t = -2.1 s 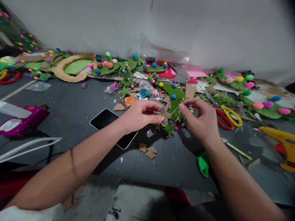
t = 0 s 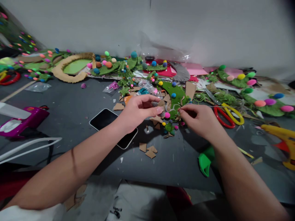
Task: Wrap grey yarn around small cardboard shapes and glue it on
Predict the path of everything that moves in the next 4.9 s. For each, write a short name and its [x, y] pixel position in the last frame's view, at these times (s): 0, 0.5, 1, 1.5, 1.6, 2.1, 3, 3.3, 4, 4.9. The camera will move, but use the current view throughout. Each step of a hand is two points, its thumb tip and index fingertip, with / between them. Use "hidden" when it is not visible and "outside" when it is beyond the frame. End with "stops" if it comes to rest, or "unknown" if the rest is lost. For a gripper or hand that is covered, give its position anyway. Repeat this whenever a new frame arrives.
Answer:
small yarn-wrapped cardboard shape: [161, 108] [165, 109] [161, 108] [165, 107] [166, 108] [167, 113] [162, 110] [162, 107] [162, 113] [161, 115]
grey yarn strand: [177, 108] [177, 117] [173, 134] [173, 135] [172, 135] [172, 134] [197, 106] stops
left hand: [166, 110]/[161, 103] [169, 111]/[164, 105] [164, 110]/[164, 106] [169, 111]/[163, 104] [169, 111]/[163, 103] [169, 112]/[166, 106] [167, 110]/[161, 106] [165, 106]/[161, 100] [167, 116]/[163, 113] [162, 115]/[164, 113]
right hand: [181, 112]/[177, 114] [170, 114]/[165, 105] [171, 123]/[169, 99] [166, 116]/[167, 116] [167, 116]/[168, 117] [170, 119]/[171, 123] [169, 120]/[163, 116] [172, 119]/[164, 114] [169, 117]/[168, 117] [167, 116]/[166, 117]

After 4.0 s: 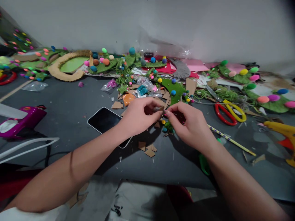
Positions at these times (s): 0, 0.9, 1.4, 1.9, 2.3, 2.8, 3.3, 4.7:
small yarn-wrapped cardboard shape: [161, 110] [160, 113] [164, 113] [161, 110] [163, 109] [161, 120] [161, 108] [163, 109]
left hand: [166, 113]/[162, 110] [161, 113]/[163, 111] [166, 115]/[164, 109] [160, 113]/[163, 111] [166, 109]/[161, 105] [162, 124]/[163, 121] [163, 109]/[161, 106] [166, 108]/[160, 104]
right hand: [169, 115]/[168, 115] [166, 114]/[165, 115] [169, 115]/[165, 116] [169, 117]/[167, 118] [171, 115]/[168, 118] [168, 124]/[167, 126] [169, 116]/[166, 118] [170, 114]/[169, 117]

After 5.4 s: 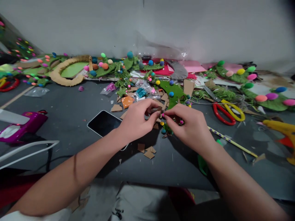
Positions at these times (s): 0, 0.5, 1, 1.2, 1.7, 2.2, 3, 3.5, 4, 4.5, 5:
small yarn-wrapped cardboard shape: [158, 111] [160, 110] [161, 119] [161, 119] [159, 105] [159, 119] [159, 122] [161, 123] [160, 113] [158, 119] [164, 119]
grey yarn strand: [202, 103] [201, 103] [207, 110] [207, 110] [212, 112] [209, 112] [206, 111] [210, 111] [208, 113] [204, 113] [212, 111]
left hand: [159, 113]/[160, 110] [162, 110]/[158, 105] [164, 123]/[166, 120] [163, 121]/[166, 118] [161, 106]/[158, 100] [164, 122]/[164, 118] [161, 125]/[162, 123] [164, 126]/[163, 122] [162, 112]/[159, 108] [162, 120]/[162, 114] [166, 123]/[167, 111]
right hand: [167, 117]/[164, 118] [168, 117]/[164, 118] [169, 121]/[168, 123] [168, 121]/[166, 123] [168, 116]/[163, 116] [167, 121]/[164, 123] [168, 123]/[164, 124] [168, 117]/[169, 119] [165, 116]/[162, 118] [164, 122]/[161, 122] [169, 115]/[169, 117]

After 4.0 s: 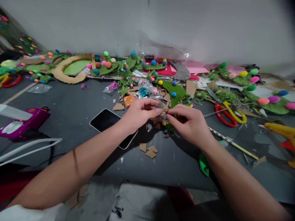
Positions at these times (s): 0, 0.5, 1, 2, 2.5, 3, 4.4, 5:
small yarn-wrapped cardboard shape: [163, 112] [160, 119] [167, 119] [159, 116] [163, 124] [164, 122] [162, 116] [161, 120]
grey yarn strand: [212, 114] [207, 114] [216, 112] [206, 117] [213, 115] [214, 114] [213, 117] [211, 117]
left hand: [165, 111]/[162, 107] [164, 120]/[164, 114] [169, 122]/[170, 111] [164, 118]/[165, 113] [165, 126]/[167, 120] [165, 126]/[166, 118] [163, 117]/[161, 111] [162, 122]/[163, 116]
right hand: [168, 116]/[165, 118] [167, 122]/[164, 121] [172, 115]/[172, 117] [166, 124]/[163, 124] [170, 119]/[170, 121] [170, 115]/[173, 119] [167, 120]/[166, 118] [169, 121]/[167, 121]

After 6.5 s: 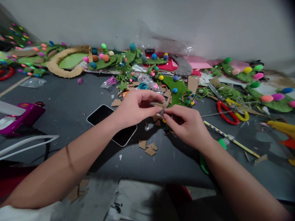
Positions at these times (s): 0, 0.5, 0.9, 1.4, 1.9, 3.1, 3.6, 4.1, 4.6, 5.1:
small yarn-wrapped cardboard shape: [160, 109] [162, 115] [164, 116] [166, 115] [165, 116] [163, 107] [163, 116] [160, 117] [163, 115] [168, 110]
grey yarn strand: [211, 115] [215, 115] [222, 113] [222, 113] [222, 113] [216, 115] [213, 116] [212, 116] [213, 117] [223, 116]
left hand: [163, 110]/[165, 101] [166, 121]/[169, 112] [167, 123]/[171, 112] [168, 122]/[172, 106] [166, 118]/[172, 105] [163, 107]/[165, 98] [163, 117]/[168, 107] [163, 121]/[167, 113] [164, 122]/[169, 106] [112, 112]/[117, 111]
right hand: [166, 116]/[162, 116] [170, 117]/[166, 116] [170, 114]/[173, 114] [170, 111]/[173, 112] [171, 110]/[173, 112] [168, 113]/[166, 114] [169, 114]/[170, 120] [165, 117]/[167, 119] [164, 115]/[168, 123] [173, 106]/[179, 117]

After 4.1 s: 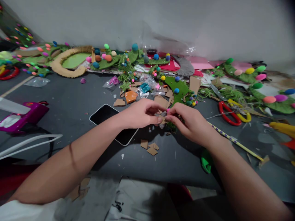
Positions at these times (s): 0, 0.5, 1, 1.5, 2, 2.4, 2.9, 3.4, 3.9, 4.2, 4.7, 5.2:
small yarn-wrapped cardboard shape: [162, 117] [165, 115] [170, 111] [171, 110] [172, 110] [171, 110] [171, 111] [168, 114] [165, 120] [168, 118] [170, 110] [165, 108]
grey yarn strand: [214, 117] [216, 118] [226, 116] [228, 116] [228, 116] [228, 116] [227, 117] [216, 115] [211, 115] [213, 115] [216, 115] [215, 115]
left hand: [165, 121]/[169, 113] [166, 122]/[171, 106] [114, 112]/[119, 110] [113, 112]/[117, 111] [114, 111]/[117, 112] [114, 111]/[117, 112] [120, 107]/[124, 104] [169, 118]/[168, 118] [167, 121]/[165, 124] [172, 118]/[169, 122] [171, 110]/[169, 110] [168, 106]/[166, 106]
right hand: [167, 117]/[169, 119] [166, 115]/[170, 123] [175, 106]/[181, 117] [177, 106]/[181, 117] [177, 106]/[182, 117] [176, 106]/[181, 118] [174, 107]/[180, 118] [171, 112]/[174, 121] [170, 115]/[173, 120] [171, 110]/[173, 117] [173, 107]/[172, 111] [170, 115]/[166, 115]

